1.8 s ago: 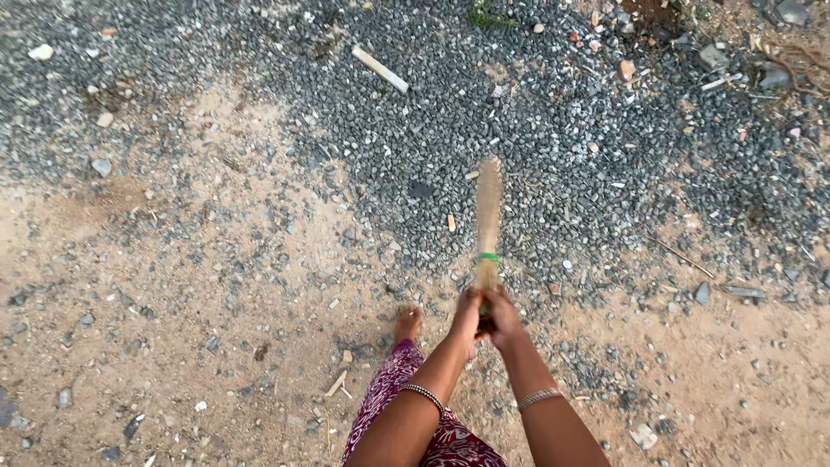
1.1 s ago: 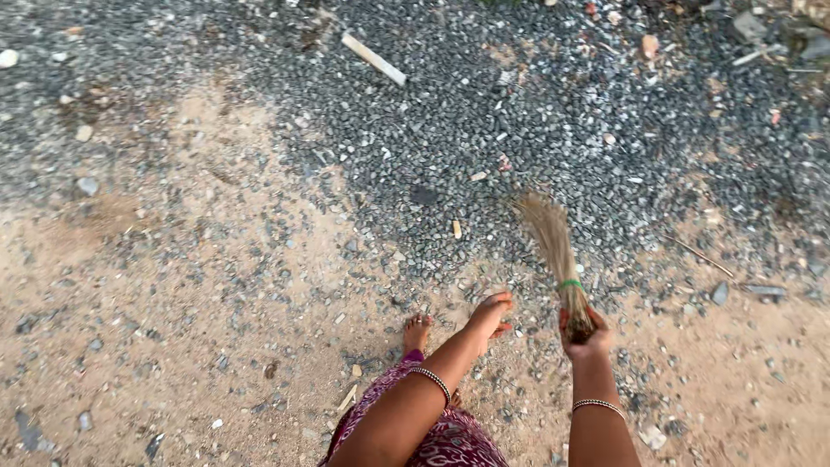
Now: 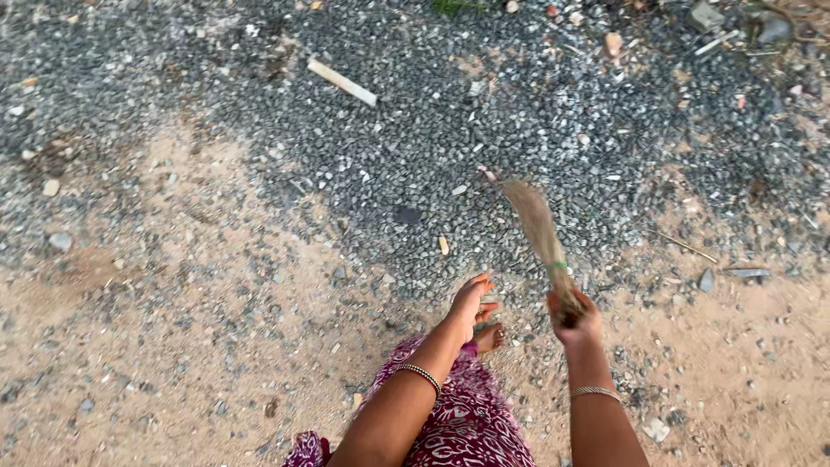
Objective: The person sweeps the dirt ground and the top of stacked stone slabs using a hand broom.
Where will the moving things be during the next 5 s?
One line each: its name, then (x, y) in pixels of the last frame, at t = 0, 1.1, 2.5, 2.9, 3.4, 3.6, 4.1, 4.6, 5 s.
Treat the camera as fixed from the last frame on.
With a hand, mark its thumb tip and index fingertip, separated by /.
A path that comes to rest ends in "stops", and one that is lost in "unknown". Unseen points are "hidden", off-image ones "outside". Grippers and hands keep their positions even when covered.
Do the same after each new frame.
straw hand broom with green band: (549, 249) (546, 272) (551, 352) (478, 359) outside outside outside outside (450, 455)
left hand: (483, 283)/(487, 275) (499, 314)/(497, 304) (442, 336)/(449, 330) (418, 382)/(430, 382) outside outside outside outside outside
right hand: (575, 294)/(566, 291) (562, 320)/(553, 318) (523, 371)/(520, 368) (441, 409)/(442, 403) outside outside outside outside outside

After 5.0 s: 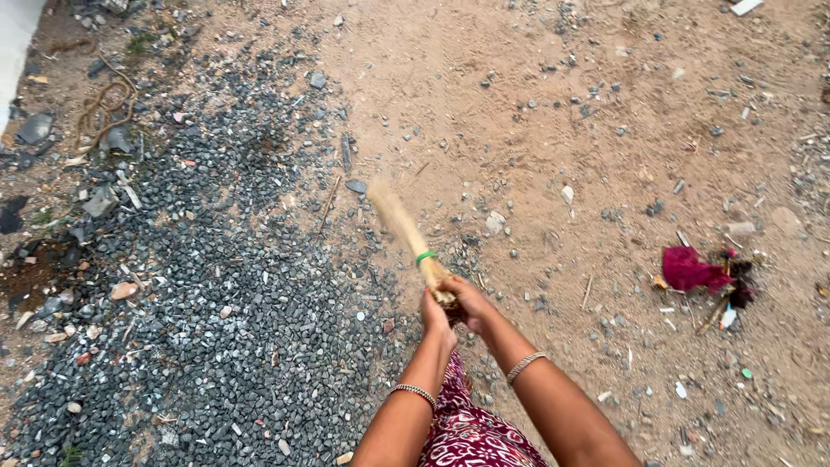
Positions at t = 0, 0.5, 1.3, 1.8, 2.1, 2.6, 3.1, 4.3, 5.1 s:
straw hand broom with green band: (415, 241) (481, 224) (508, 214) (524, 252) (563, 302) (587, 416) outside outside (641, 378)
magenta cloth rag: (691, 270) (691, 270) (691, 270) (691, 270) (691, 270) (691, 270) (722, 451) (718, 232) (718, 232)
left hand: (430, 290)/(444, 286) (450, 279)/(451, 277) (466, 272)/(469, 269) (506, 290)/(513, 293) (521, 331)/(526, 331) (575, 436)/(577, 437) outside outside (590, 402)/(586, 390)
right hand: (441, 285)/(439, 278) (496, 262)/(495, 261) (514, 248)/(511, 249) (522, 294)/(525, 291) (557, 338)/(550, 337) outside outside outside (559, 414)/(595, 429)

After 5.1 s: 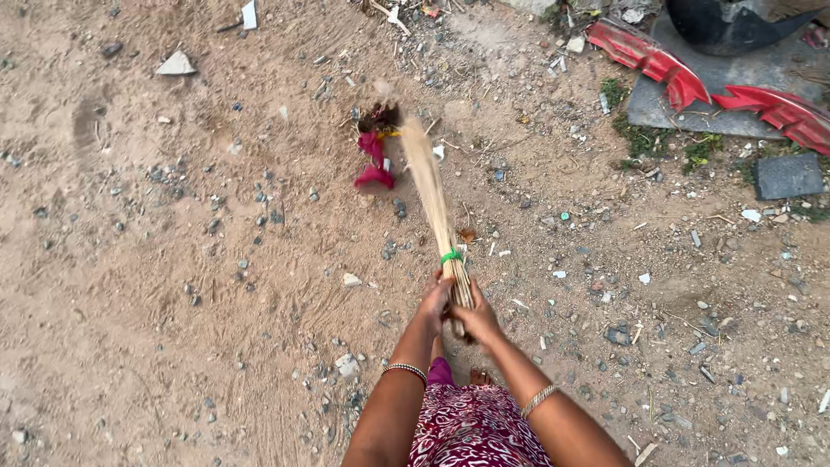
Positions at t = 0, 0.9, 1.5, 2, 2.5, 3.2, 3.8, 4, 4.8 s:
straw hand broom with green band: (441, 227) (458, 217) (477, 212) (562, 195) (516, 207) (580, 186) (454, 150) (495, 137) (382, 122)
left hand: (449, 279)/(444, 273) (465, 266)/(456, 258) (474, 251)/(469, 246) (549, 257)/(540, 249) (515, 242)/(508, 238) (541, 226)/(542, 224) (475, 200)/(468, 198) (508, 196)/(501, 197) (435, 162)/(419, 166)
right hand: (452, 310)/(475, 280) (462, 282)/(480, 263) (477, 260)/(489, 242) (551, 264)/(567, 244) (514, 254)/(520, 238) (555, 231)/(576, 215) (482, 216)/(490, 186) (510, 212)/(517, 184) (435, 176)/(431, 151)

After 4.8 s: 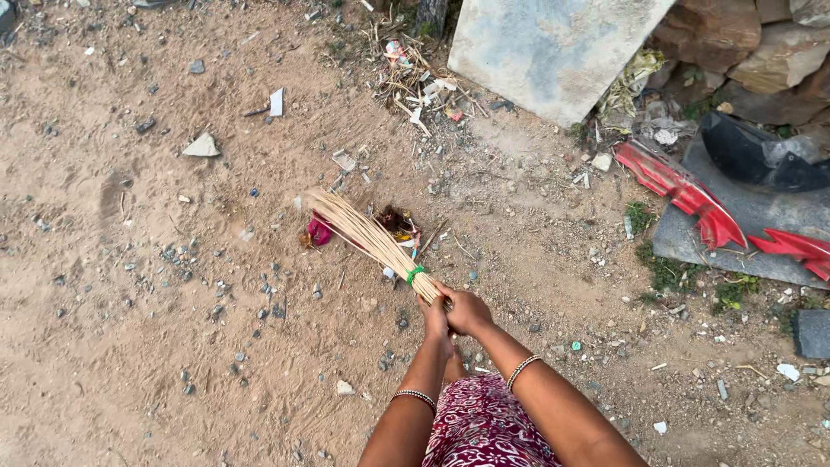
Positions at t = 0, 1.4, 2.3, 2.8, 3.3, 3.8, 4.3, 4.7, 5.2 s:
straw hand broom with green band: (386, 252) (555, 154) (415, 252) (419, 282) (431, 131) (467, 192) (454, 105) (414, 198) (445, 98)
magenta cloth rag: (319, 230) (319, 230) (319, 230) (319, 230) (319, 230) (319, 230) (319, 230) (319, 230) (383, 107)
dark brown tangled clump: (393, 221) (393, 221) (393, 221) (393, 221) (372, 146) (364, 111) stops
orange and blue toothbrush: (431, 289) (431, 289) (431, 289) (431, 289) (397, 166) (400, 147) (411, 90) (400, 127) (400, 127)
left hand: (442, 297)/(424, 293) (564, 216)/(559, 211) (436, 268)/(455, 258) (430, 274)/(447, 272) (469, 195)/(469, 193) (481, 193)/(494, 193) (479, 179)/(479, 179) (458, 213)/(459, 210) (455, 205)/(452, 202)
right hand: (442, 312)/(438, 283) (579, 214)/(585, 187) (477, 279)/(465, 257) (450, 283)/(440, 278) (467, 160)/(460, 140) (507, 175)/(493, 175) (488, 146)/(481, 122) (468, 200)/(452, 189) (461, 147)/(460, 129)

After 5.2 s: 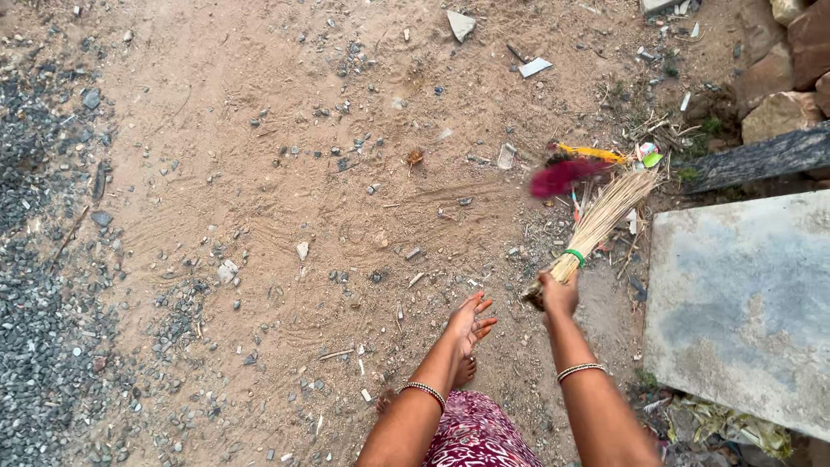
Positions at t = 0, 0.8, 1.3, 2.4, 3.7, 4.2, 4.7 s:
straw hand broom with green band: (589, 237) (393, 218) (513, 165) (489, 117) (501, 97) (351, 71) (295, 104)
small orange-brown scrap: (415, 158) (415, 158) (581, 121) (606, 102) stops
left hand: (476, 299)/(481, 293) (398, 260)/(406, 259) (415, 220)/(420, 218) (408, 179)/(413, 177) (422, 132)/(426, 132) (367, 120)/(373, 123) (323, 115)/(329, 118)
right hand: (541, 278)/(565, 268) (410, 257)/(425, 235) (481, 199)/(494, 197) (465, 137)/(484, 130) (482, 112)/(496, 112) (372, 105)/(381, 100) (327, 110)/(328, 106)

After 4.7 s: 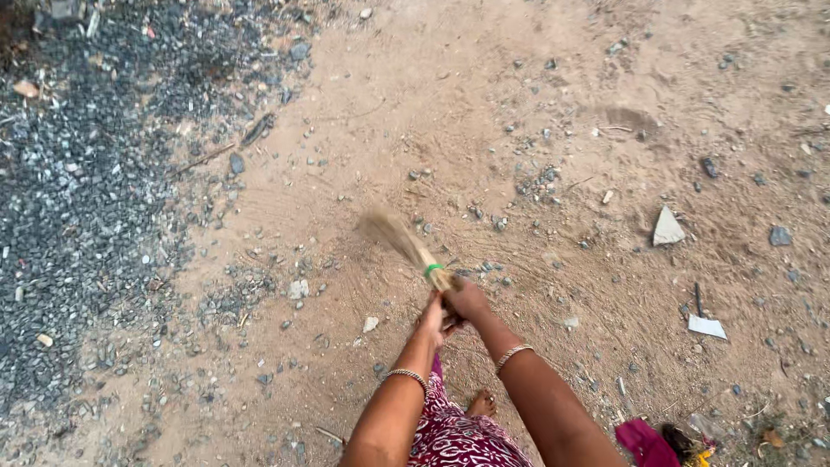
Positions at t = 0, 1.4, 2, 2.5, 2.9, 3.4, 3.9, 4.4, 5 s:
straw hand broom with green band: (419, 257) (479, 242) (592, 223) (597, 229) (626, 230) (648, 280) (617, 299) (656, 377) outside
left hand: (440, 291)/(444, 287) (474, 283)/(479, 281) (524, 267)/(528, 265) (552, 254)/(553, 255) (574, 254)/(573, 256) (566, 259)/(565, 261) (576, 316)/(578, 322) (594, 348)/(590, 356) outside/(661, 466)
right hand: (447, 292)/(452, 277) (498, 290)/(508, 277) (566, 264)/(579, 262) (588, 266)/(593, 266) (593, 261)/(603, 265) (625, 315)/(624, 315) (599, 340)/(593, 333) (607, 389)/(608, 393) (623, 447)/outside

